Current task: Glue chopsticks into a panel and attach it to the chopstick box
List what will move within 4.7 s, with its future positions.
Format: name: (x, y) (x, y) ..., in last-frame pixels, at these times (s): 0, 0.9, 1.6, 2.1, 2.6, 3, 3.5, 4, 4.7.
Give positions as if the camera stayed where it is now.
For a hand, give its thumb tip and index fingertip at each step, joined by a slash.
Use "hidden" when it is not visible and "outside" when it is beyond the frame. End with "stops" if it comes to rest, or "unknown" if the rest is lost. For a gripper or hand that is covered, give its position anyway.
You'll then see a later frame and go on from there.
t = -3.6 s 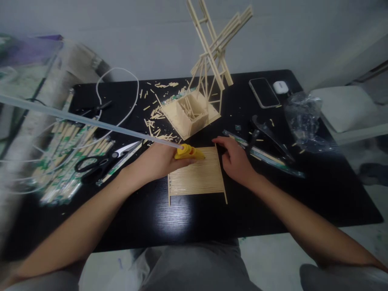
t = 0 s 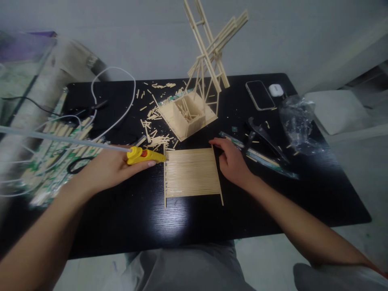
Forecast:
yellow hot glue gun: hidden (157, 155) (164, 154) (168, 154) (173, 155) (177, 154) (181, 155) (186, 154) (190, 153)

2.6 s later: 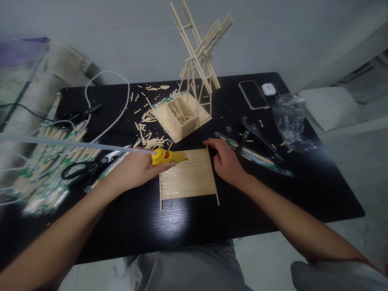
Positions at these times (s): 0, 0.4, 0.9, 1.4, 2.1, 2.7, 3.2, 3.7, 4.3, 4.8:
yellow hot glue gun: (168, 157) (171, 156) (176, 156) (181, 155) (185, 155) (193, 153) (153, 154) (136, 153) (138, 154) (139, 154)
left hand: (174, 163)/(166, 167) (178, 163)/(174, 162) (183, 162)/(172, 167) (187, 163)/(179, 164) (189, 162)/(180, 164) (198, 160)/(190, 161) (159, 162)/(156, 157) (145, 162)/(125, 167) (146, 162)/(127, 168) (145, 161)/(134, 164)

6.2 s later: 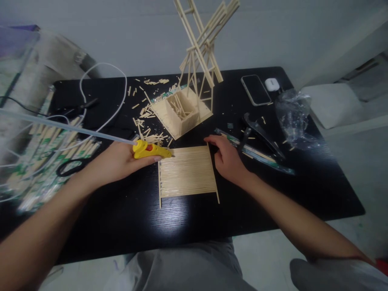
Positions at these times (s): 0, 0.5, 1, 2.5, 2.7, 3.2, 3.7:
yellow hot glue gun: (151, 150) (155, 150) (159, 150) (174, 149) (178, 148) (183, 149) (187, 149)

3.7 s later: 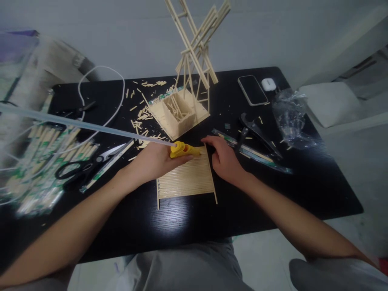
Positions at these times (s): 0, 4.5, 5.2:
yellow hot glue gun: (184, 150) (167, 151) (173, 151)
left hand: (192, 156)/(187, 155) (174, 159)/(170, 158) (180, 157)/(174, 159)

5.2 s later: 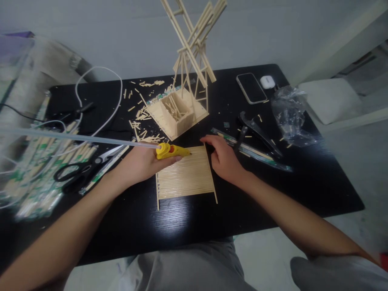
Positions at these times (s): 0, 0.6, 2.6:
yellow hot glue gun: (172, 151) (179, 150) (123, 152)
left hand: (179, 157)/(173, 159) (186, 157)/(180, 156) (134, 161)/(118, 167)

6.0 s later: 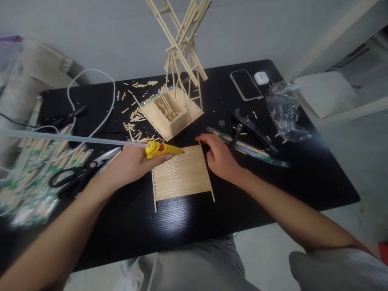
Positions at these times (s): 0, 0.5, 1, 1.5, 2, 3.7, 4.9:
yellow hot glue gun: hidden (167, 148) (178, 146) (183, 144) (151, 147) (132, 146) (149, 147)

